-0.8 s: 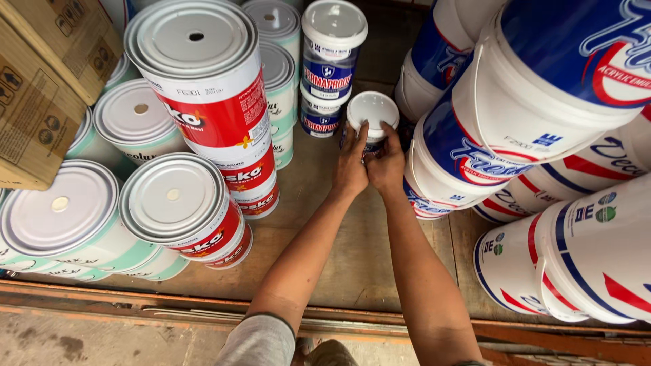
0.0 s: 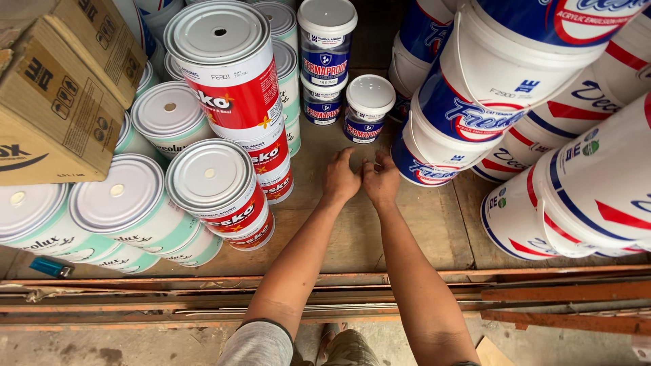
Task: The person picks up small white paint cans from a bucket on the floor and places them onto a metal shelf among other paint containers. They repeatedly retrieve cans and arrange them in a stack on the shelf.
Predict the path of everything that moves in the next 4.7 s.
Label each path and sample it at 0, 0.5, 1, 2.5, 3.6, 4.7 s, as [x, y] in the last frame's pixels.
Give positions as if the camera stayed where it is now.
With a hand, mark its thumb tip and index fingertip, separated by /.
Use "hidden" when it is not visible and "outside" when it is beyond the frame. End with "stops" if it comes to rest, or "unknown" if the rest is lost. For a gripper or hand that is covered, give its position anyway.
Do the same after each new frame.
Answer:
left hand: [364, 167]/[355, 149] [363, 191]/[357, 177] [386, 236]/[388, 229] outside outside outside
right hand: [365, 160]/[376, 151] [366, 183]/[373, 176] [386, 230]/[387, 230] outside outside outside

